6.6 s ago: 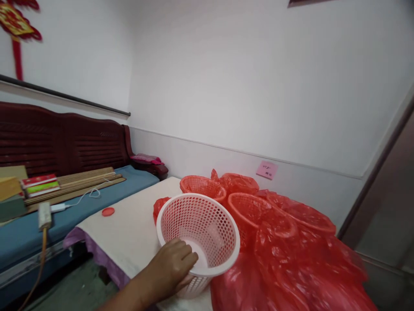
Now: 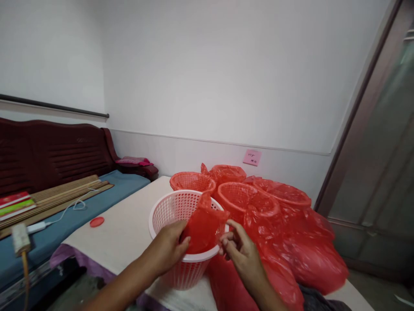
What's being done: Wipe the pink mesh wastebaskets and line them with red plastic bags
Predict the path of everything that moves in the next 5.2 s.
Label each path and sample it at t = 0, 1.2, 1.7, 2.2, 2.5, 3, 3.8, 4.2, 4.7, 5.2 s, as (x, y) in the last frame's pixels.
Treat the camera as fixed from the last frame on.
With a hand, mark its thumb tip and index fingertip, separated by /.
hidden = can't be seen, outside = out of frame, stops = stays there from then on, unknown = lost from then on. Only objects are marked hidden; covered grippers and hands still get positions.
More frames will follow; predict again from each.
red plastic bag: (205, 225) (194, 246) (198, 243) (194, 210) (193, 229) (188, 237) (193, 234) (191, 228) (192, 227) (191, 231)
left hand: (189, 238)/(189, 242) (185, 202)/(186, 209) (199, 221)/(195, 225) (160, 224)/(162, 221) (152, 257)/(168, 245) (161, 200)/(159, 195) (196, 210)/(200, 202) (187, 192)/(184, 194) (186, 197)/(183, 201) (188, 199)/(181, 203)
right hand: (223, 236)/(222, 223) (203, 266)/(199, 273) (203, 241)/(204, 246) (243, 214)/(238, 210) (241, 214)/(238, 213) (248, 247)/(230, 231) (230, 233)/(217, 231) (228, 214)/(224, 224) (223, 213)/(217, 208) (224, 215)/(221, 214)

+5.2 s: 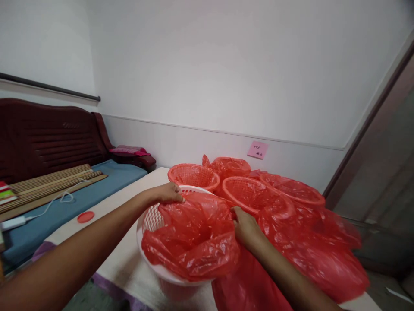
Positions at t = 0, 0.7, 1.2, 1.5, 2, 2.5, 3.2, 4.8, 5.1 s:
pink mesh wastebasket: (185, 244) (192, 258) (186, 267) (191, 261) (192, 261) (192, 263) (193, 264) (203, 257) (198, 258)
red plastic bag: (192, 236) (194, 254) (194, 260) (196, 253) (199, 255) (199, 258) (199, 258) (208, 234) (205, 234)
left hand: (188, 198)/(180, 202) (185, 185)/(181, 188) (188, 191)/(177, 197) (186, 179)/(179, 191) (189, 188)/(184, 186) (189, 190)/(186, 190) (192, 190)/(191, 193) (167, 185)/(168, 192) (169, 185)/(161, 202)
right hand: (232, 217)/(228, 216) (229, 229)/(223, 212) (227, 226)/(227, 221) (229, 223)/(226, 218) (231, 223)/(226, 200) (235, 226)/(226, 199) (233, 223)/(226, 203) (233, 222)/(235, 223) (231, 221)/(233, 221)

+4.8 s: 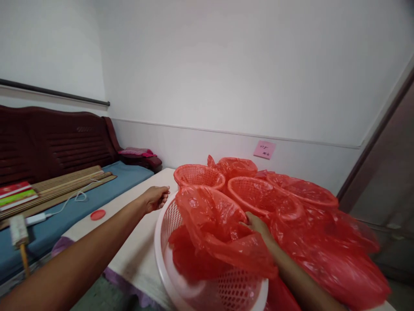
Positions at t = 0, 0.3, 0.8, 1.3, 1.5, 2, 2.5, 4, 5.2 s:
pink mesh wastebasket: (208, 255) (203, 255) (203, 254) (204, 247) (199, 241) (195, 241) (195, 242) (195, 242) (199, 246)
red plastic bag: (213, 233) (210, 233) (207, 231) (202, 227) (200, 223) (196, 223) (197, 224) (195, 228) (200, 236)
left hand: (173, 185)/(174, 191) (174, 184)/(168, 200) (162, 196)/(163, 195) (167, 210)/(170, 211) (157, 208)/(160, 202) (155, 208)/(158, 207) (140, 212)/(141, 203) (146, 262)/(153, 257) (158, 240)/(163, 235)
right hand: (238, 222)/(240, 223) (236, 221)/(238, 221) (236, 222)/(238, 222) (231, 220)/(231, 221) (226, 217)/(225, 218) (231, 211)/(230, 212) (242, 218)/(239, 215) (253, 267)/(244, 261) (255, 289)/(241, 272)

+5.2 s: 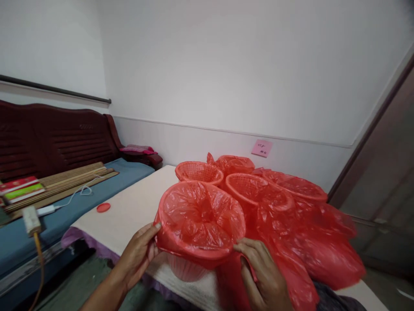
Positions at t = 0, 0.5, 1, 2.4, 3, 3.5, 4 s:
pink mesh wastebasket: (200, 229) (196, 231) (205, 240) hidden (194, 227) (193, 232) (195, 231)
red plastic bag: (201, 220) (197, 224) (205, 236) (204, 244) (195, 218) stops
left hand: (164, 224)/(169, 221) (149, 213)/(153, 221) (165, 224)/(163, 231) unknown
right hand: (246, 260)/(235, 247) (230, 266)/(213, 253) (245, 283)/(226, 273) (216, 230)/(211, 228) (234, 222)/(236, 215) (236, 232)/(235, 227) (237, 234)/(235, 229)

